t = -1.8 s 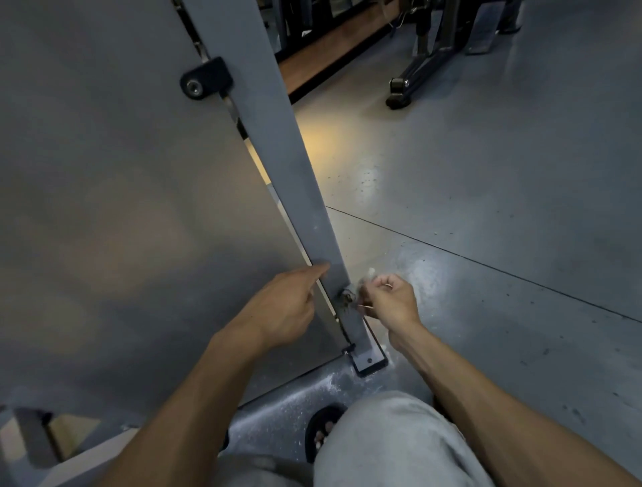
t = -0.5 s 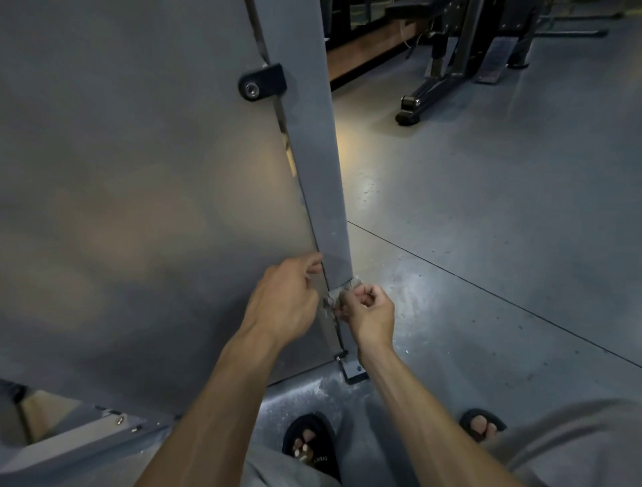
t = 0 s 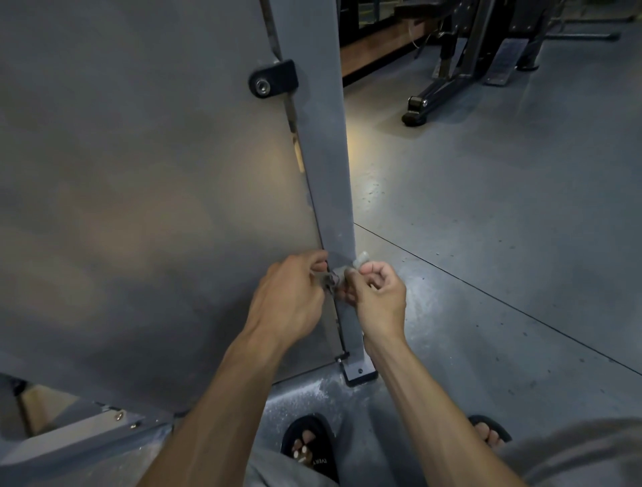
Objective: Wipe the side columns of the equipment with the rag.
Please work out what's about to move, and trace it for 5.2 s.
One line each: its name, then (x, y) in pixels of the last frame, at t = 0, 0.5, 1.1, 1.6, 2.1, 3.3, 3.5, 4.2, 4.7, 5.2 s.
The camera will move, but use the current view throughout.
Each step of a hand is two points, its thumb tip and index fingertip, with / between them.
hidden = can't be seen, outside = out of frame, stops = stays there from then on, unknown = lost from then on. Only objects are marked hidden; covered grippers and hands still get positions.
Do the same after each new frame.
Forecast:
gray and purple rag: (343, 275) (340, 247) (344, 254) (338, 238) (331, 219) (311, 140) (301, 91) (302, 139) (266, 57) (263, 54)
left hand: (304, 278)/(329, 256) (301, 271)/(324, 242) (305, 261)/(321, 233) (294, 259)/(316, 229) (295, 259)/(323, 230) (294, 230)/(309, 171) (297, 231)/(308, 166) (289, 228)/(299, 166) (296, 228)/(308, 164) (288, 229)/(303, 166)
right hand: (349, 273)/(359, 275) (344, 250)/(354, 251) (347, 256)/(358, 251) (347, 234)/(360, 229) (342, 213)/(357, 212) (323, 158)/(331, 122) (312, 133)/(319, 70) (304, 159)/(311, 97) (275, 61)/(293, 62) (277, 68)/(290, 68)

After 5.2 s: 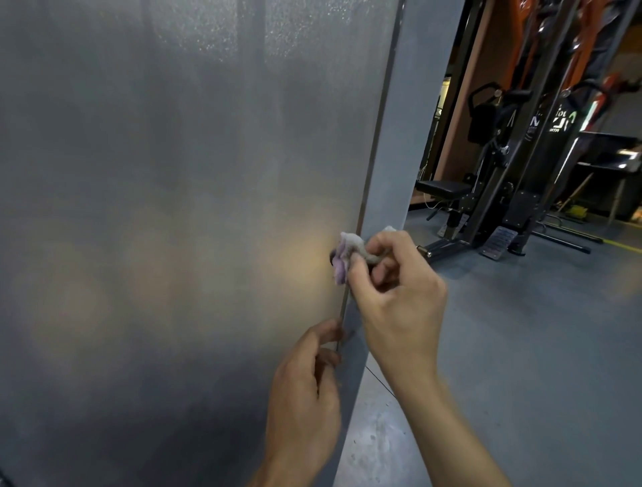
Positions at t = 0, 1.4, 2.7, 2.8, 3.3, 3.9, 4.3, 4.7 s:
gray and purple rag: (350, 251) (376, 212) (371, 238) (376, 221) (380, 209) (390, 156) (400, 127) outside
left hand: (317, 366)/(347, 321) (352, 353)/(364, 287) outside outside outside stops
right hand: (355, 259)/(366, 267) (386, 208)/(395, 210) (371, 245)/(390, 238) (377, 224)/(397, 216) (383, 215)/(405, 203) (394, 157)/(412, 147) (407, 131)/(422, 118) outside

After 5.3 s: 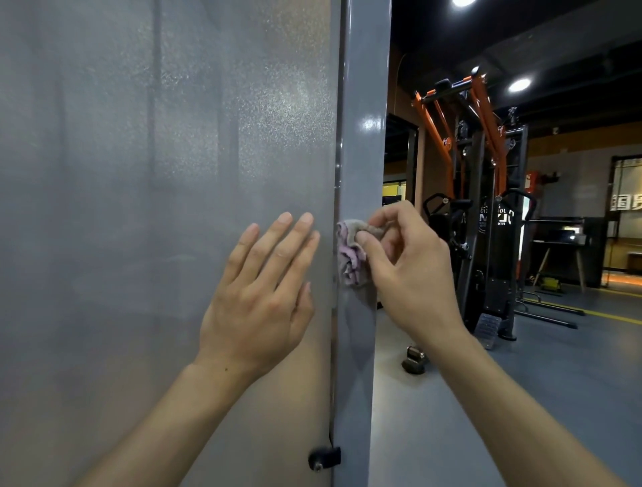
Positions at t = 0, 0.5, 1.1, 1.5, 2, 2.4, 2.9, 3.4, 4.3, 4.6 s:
gray and purple rag: (353, 249) (352, 242) (355, 216) (351, 310) (350, 270) (360, 148) (355, 195) (355, 251) (355, 164) (353, 62)
right hand: (361, 236)/(369, 235) (358, 229)/(366, 227) (360, 201)/(368, 199) (357, 301)/(365, 300) (360, 261)/(368, 262) (366, 125)/(372, 118) (358, 178)/(364, 174) (363, 237)/(369, 236) (358, 146)/(365, 144) (351, 33)/(364, 27)

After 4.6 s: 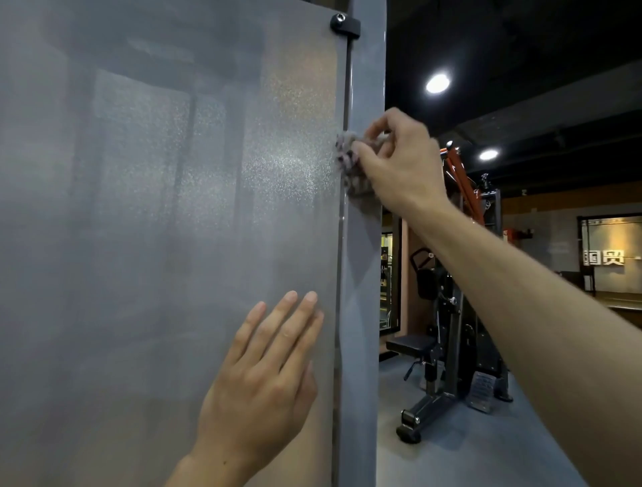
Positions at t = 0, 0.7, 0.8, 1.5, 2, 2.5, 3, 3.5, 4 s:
gray and purple rag: (353, 163) (350, 156) (351, 168) outside outside outside outside outside outside
left hand: (303, 355)/(312, 311) (301, 358)/(313, 310) (302, 357)/(313, 308) (305, 381)/(316, 325) outside outside outside outside outside
right hand: (352, 142)/(362, 137) (348, 133)/(360, 130) (352, 145)/(362, 145) outside outside outside outside outside outside

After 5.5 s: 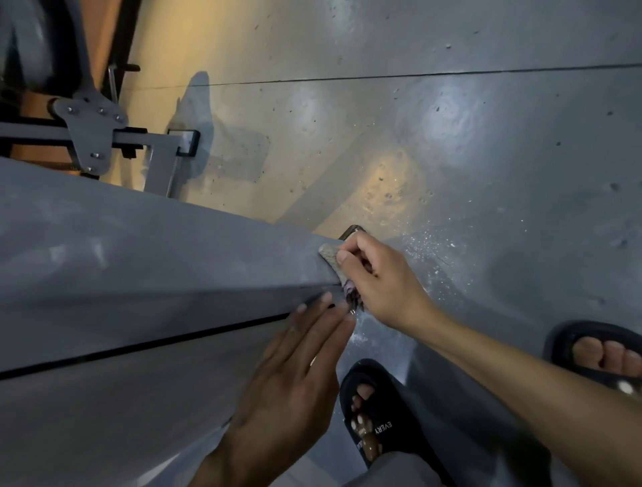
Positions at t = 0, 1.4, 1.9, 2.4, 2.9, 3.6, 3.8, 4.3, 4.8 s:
gray and purple rag: (341, 273) (290, 284) (336, 274) (337, 254) (349, 253) (337, 235) (346, 237) (328, 234) (313, 230)
left hand: (322, 366)/(344, 319) (306, 368)/(336, 327) (310, 360)/(340, 337) (325, 354)/(357, 332) (348, 347)/(371, 325) (349, 338)/(377, 307) (352, 339)/(377, 307) (346, 342)/(378, 308) (339, 344)/(376, 308)
right hand: (342, 251)/(342, 264) (287, 244)/(291, 268) (331, 252)/(340, 273) (338, 242)/(342, 261) (352, 246)/(346, 254) (348, 238)/(337, 228) (343, 220)/(339, 237) (337, 220)/(321, 232) (321, 207)/(299, 227)

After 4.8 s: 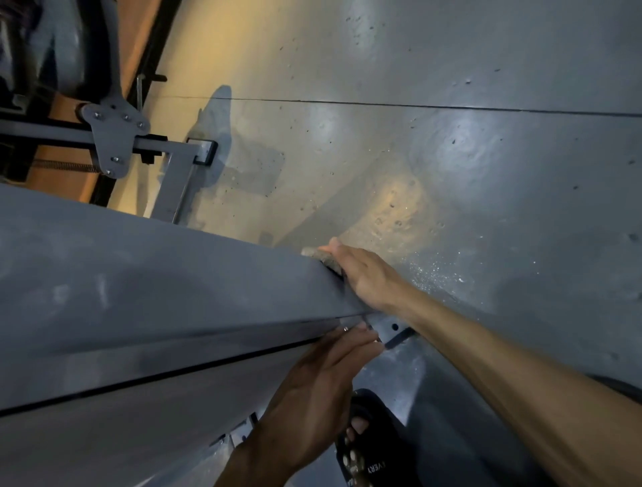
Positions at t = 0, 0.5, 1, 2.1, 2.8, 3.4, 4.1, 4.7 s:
gray and purple rag: (320, 257) (329, 264) (310, 259) (276, 252) (317, 277) (281, 281) (268, 300) (198, 302)
left hand: (336, 379)/(378, 344) (318, 377)/(364, 330) (298, 388)/(342, 338) (293, 390)/(334, 346) (294, 385)/(334, 343) (283, 392)/(312, 347) outside/(119, 401) outside/(144, 391)
right hand: (330, 236)/(306, 252) (339, 262)/(318, 244) (324, 264)/(311, 243) (300, 264)/(276, 235) (330, 294)/(322, 261) (297, 304)/(289, 260) (280, 327)/(279, 266) (199, 341)/(218, 262)

